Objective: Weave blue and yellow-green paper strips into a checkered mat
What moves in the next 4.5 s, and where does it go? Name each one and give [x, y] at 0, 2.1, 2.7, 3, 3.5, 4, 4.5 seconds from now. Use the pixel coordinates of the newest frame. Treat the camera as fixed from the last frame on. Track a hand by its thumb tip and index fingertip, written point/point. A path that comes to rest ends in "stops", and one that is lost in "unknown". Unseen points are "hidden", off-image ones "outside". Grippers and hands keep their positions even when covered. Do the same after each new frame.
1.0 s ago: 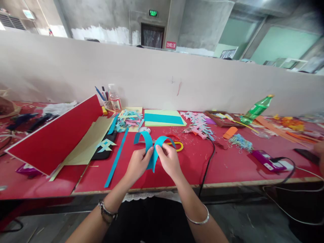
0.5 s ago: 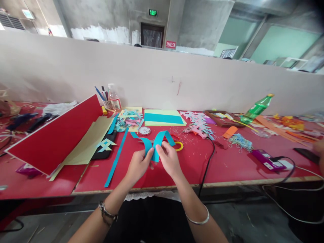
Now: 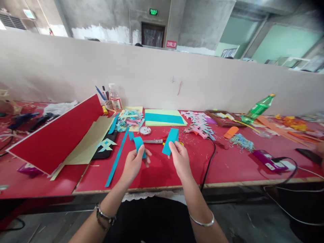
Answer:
long blue paper strip: [138, 142] hidden [155, 161] [161, 168] [165, 169] [161, 167] [160, 167]
curled blue paper strip: [172, 138] [161, 109] [163, 111] stops
right hand: [169, 142]/[172, 152] [166, 105]/[168, 106] [158, 164]/[157, 165] [165, 167]/[162, 168] [153, 175]/[152, 171] [150, 170]/[153, 171] [152, 169]/[157, 171]

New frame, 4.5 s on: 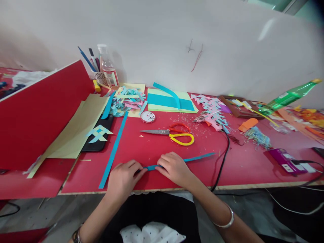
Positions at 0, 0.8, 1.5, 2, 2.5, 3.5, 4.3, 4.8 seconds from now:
long blue paper strip: [165, 165] [165, 164] [169, 164] [173, 162] [172, 163] [164, 164] [163, 163] [161, 163]
left hand: [144, 168]/[140, 172] [142, 167]/[141, 167] [146, 179]/[152, 170] [152, 190]/[153, 169] [149, 189]/[153, 169] [160, 162]/[160, 163] [142, 162]/[141, 164] [131, 163]/[133, 163]
right hand: [156, 167]/[161, 168] [156, 165]/[161, 165] [156, 166]/[160, 165] [158, 166]/[163, 164] [176, 162]/[180, 161] [177, 162]/[179, 164] [190, 162]/[193, 163] [196, 161]/[198, 162]

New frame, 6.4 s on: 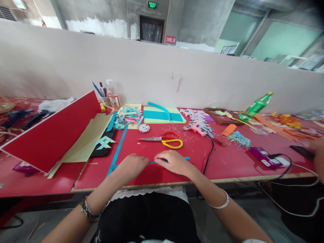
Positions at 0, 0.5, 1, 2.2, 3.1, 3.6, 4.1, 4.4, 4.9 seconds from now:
long blue paper strip: [152, 163] [153, 166] [141, 171] [143, 162] [143, 161] [149, 138] [151, 139] [150, 143] [146, 132]
left hand: [145, 164]/[146, 166] [151, 168]/[150, 180] [136, 173]/[128, 191] [139, 162]/[142, 161] [140, 160]/[140, 163] [148, 139]/[147, 141] [149, 140]/[149, 143] [149, 141]/[146, 146] [136, 131]/[132, 133]
right hand: [156, 160]/[155, 162] [160, 165]/[160, 168] [178, 146]/[178, 149] [154, 135]/[149, 135] [154, 123]/[155, 123] [167, 122]/[168, 123] [152, 138]/[152, 138] [154, 143]/[154, 145] [167, 132]/[167, 134]

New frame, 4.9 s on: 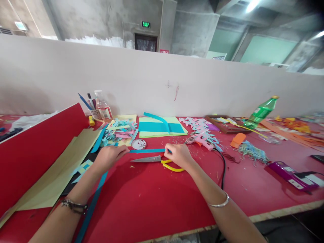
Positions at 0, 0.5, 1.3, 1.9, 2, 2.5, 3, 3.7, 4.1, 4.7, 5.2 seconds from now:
long blue paper strip: [142, 151] [137, 151] [138, 159] [142, 142] [142, 145] [144, 160] [142, 153] [143, 160] [139, 164] [137, 153] [140, 144]
left hand: [128, 150]/[124, 152] [129, 153]/[128, 153] [133, 157]/[131, 162] [111, 143]/[111, 146] [119, 144]/[119, 141] [140, 160]/[140, 163] [130, 153]/[132, 155] [139, 160]/[138, 162] [144, 165]/[142, 167] [127, 152]/[125, 158] [113, 145]/[113, 149]
right hand: [168, 150]/[168, 152] [162, 149]/[159, 142] [155, 156]/[157, 159] [165, 147]/[165, 150] [162, 149]/[163, 152] [154, 158]/[154, 161] [168, 143]/[169, 147] [156, 154]/[155, 154] [147, 166]/[151, 168] [161, 151]/[161, 156] [168, 144]/[167, 146]

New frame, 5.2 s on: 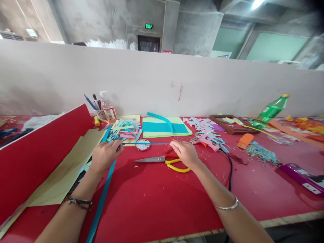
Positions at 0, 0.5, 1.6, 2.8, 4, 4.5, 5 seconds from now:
long blue paper strip: [144, 144] [150, 150] [144, 150] [142, 149] [144, 153] [144, 148] [149, 159]
left hand: [118, 144]/[118, 148] [138, 154]/[140, 144] [133, 151]/[132, 152] [123, 147]/[123, 151] [135, 153]/[137, 157] [134, 151]/[132, 153] [141, 158]/[140, 159]
right hand: [172, 144]/[171, 146] [165, 150]/[164, 152] [176, 143]/[174, 146] [164, 149]/[166, 152] [167, 149]/[167, 152] [171, 143]/[172, 146] [159, 155]/[158, 156]

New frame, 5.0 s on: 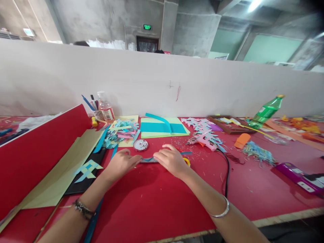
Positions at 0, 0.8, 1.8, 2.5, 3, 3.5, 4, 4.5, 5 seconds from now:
long blue paper strip: [147, 159] [147, 168] [160, 197] [153, 200] [152, 201] [152, 200] [150, 196] [150, 194] [146, 194]
left hand: [139, 158]/[138, 159] [116, 138]/[125, 141] [150, 166]/[150, 173] [149, 158]/[144, 169] [151, 160]/[150, 172] [148, 156]/[147, 168] stops
right hand: [156, 155]/[155, 157] [148, 167]/[149, 173] [149, 161]/[153, 168] [149, 160]/[154, 168] [149, 158]/[152, 167] [150, 157]/[153, 166] [149, 158]/[153, 169] stops

